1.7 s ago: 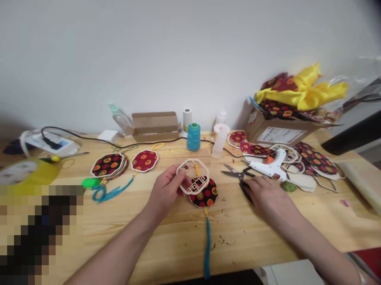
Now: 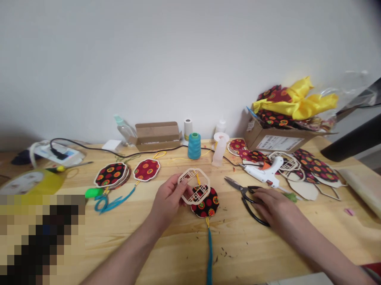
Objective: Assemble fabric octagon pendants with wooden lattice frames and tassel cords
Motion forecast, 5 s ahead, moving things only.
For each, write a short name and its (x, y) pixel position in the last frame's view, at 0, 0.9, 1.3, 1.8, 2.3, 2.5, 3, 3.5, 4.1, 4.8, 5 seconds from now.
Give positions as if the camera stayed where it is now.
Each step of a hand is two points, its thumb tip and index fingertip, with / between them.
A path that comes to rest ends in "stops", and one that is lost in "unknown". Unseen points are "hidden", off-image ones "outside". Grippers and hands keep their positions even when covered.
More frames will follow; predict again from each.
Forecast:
wooden lattice frame: (194, 186) (194, 188) (200, 191) (202, 176) (206, 186) (210, 194) (208, 196) (209, 198) stops
small translucent plastic bottle: (219, 151) (208, 146) stops
left hand: (191, 178)/(191, 183) (192, 179)/(192, 183) (197, 185)/(199, 181) (195, 183)/(193, 186) (199, 190)/(198, 185) (202, 196)/(200, 188) (201, 197)/(198, 183) (208, 219)/(204, 181) (205, 213)/(201, 181) stops
right hand: (256, 200)/(251, 198) (205, 155)/(207, 153) (209, 177)/(208, 180) (233, 190)/(228, 186) (269, 209)/(258, 203) (237, 201)/(230, 179) (214, 214)/(208, 180) (216, 211)/(208, 181) (216, 211)/(208, 183) (215, 210)/(206, 185) (215, 211)/(207, 187)

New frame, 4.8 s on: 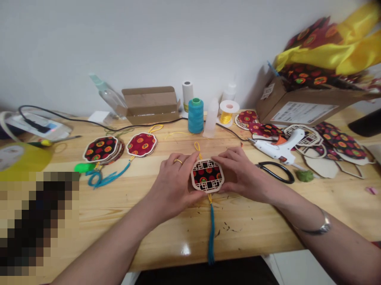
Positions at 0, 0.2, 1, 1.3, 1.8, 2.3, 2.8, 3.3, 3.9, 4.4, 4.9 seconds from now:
right hand: (217, 187)/(208, 161) (217, 188)/(209, 163) (228, 162)/(220, 147) (218, 183)/(211, 153) (218, 185)/(210, 157) (216, 184)/(209, 158) (217, 184)/(208, 158) (217, 186)/(207, 160) (229, 159)/(224, 162) (229, 158)/(224, 161) (275, 144)/(265, 139)

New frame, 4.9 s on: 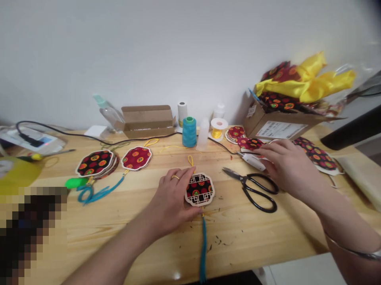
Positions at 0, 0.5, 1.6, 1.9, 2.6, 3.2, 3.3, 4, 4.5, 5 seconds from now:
wooden lattice frame: (199, 189) (199, 190) (200, 185) (185, 164) (182, 160) (180, 158) (180, 157) (181, 159) stops
white hot glue gun: (260, 162) (260, 163) (282, 124) (317, 99) (278, 143) (225, 168) (231, 159) (226, 180) (217, 181) (215, 182)
left hand: (200, 206)/(196, 169) (200, 208)/(195, 169) (199, 201)/(194, 163) (186, 177)/(171, 150) (182, 173)/(170, 150) (181, 172)/(168, 151) (180, 171)/(169, 151) (182, 170)/(170, 151) stops
right hand: (260, 158)/(251, 154) (271, 161)/(259, 156) (276, 140)/(269, 130) (272, 124)/(283, 107) (280, 135)/(267, 129) (227, 170)/(231, 175) (238, 160)/(236, 158) (219, 193)/(225, 183) (211, 194)/(225, 187) (209, 194)/(225, 187)

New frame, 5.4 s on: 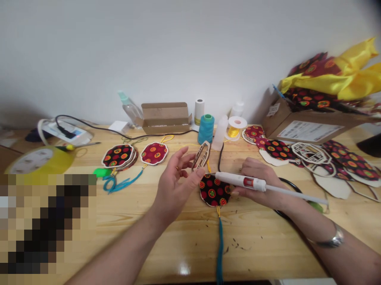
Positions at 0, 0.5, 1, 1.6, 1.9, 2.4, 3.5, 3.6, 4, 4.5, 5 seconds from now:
white hot glue gun: (242, 181) (244, 180) (244, 180) (245, 179) (247, 179) (274, 177) (266, 181) (266, 181) (278, 159) (243, 194) (236, 200)
right hand: (231, 191)/(248, 187) (234, 189)/(250, 186) (233, 189)/(249, 187) (232, 188)/(249, 184) (236, 187)/(251, 185) (265, 189)/(277, 188) (258, 195)/(272, 190) (258, 194)/(274, 189) (261, 166)/(277, 171) (231, 211)/(239, 193) (228, 221)/(236, 199)

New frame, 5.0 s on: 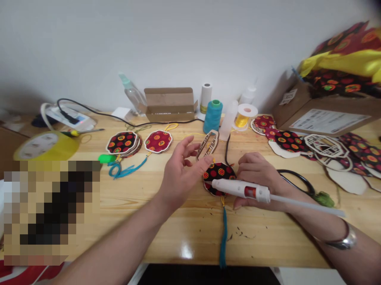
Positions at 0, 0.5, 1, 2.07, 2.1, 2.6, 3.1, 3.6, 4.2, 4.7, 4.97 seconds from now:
white hot glue gun: (242, 190) (243, 189) (244, 190) (243, 189) (243, 189) (243, 190) (243, 190) (268, 183) (269, 190) (263, 190) (264, 189)
right hand: (233, 210)/(242, 190) (233, 207)/(244, 190) (232, 204)/(247, 189) (232, 203)/(245, 189) (232, 203)/(246, 189) (232, 204)/(246, 190) (232, 205)/(248, 190) (253, 205)/(257, 187) (260, 209)/(279, 196) (254, 207)/(274, 195) (255, 206)/(275, 195)

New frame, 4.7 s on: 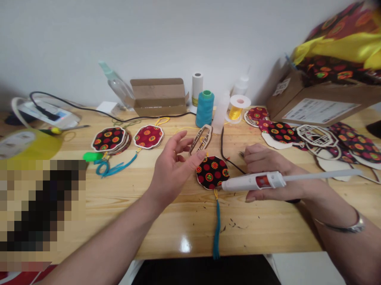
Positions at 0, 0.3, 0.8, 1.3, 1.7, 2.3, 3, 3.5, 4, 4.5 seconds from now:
wooden lattice frame: (201, 141) (201, 141) (204, 146) (215, 169) stops
white hot glue gun: (255, 182) (256, 181) (271, 158) (301, 128) (297, 131) (293, 132) (292, 134) (291, 135) (290, 135) (273, 134)
left hand: (204, 151)/(189, 133) (205, 151)/(188, 133) (209, 159)/(190, 132) (220, 187)/(211, 148) (212, 186)/(210, 149) (211, 186)/(210, 150) (212, 184)/(211, 150) (212, 185)/(211, 150) (212, 185)/(213, 153) (212, 185)/(214, 160)
right hand: (245, 200)/(265, 187) (246, 198)/(267, 186) (255, 167)/(274, 168) (281, 130)/(282, 136) (276, 132)/(281, 139) (274, 137)/(281, 144) (271, 137)/(282, 146) (271, 139)/(280, 145) (272, 140)/(281, 147) (255, 142)/(269, 145)

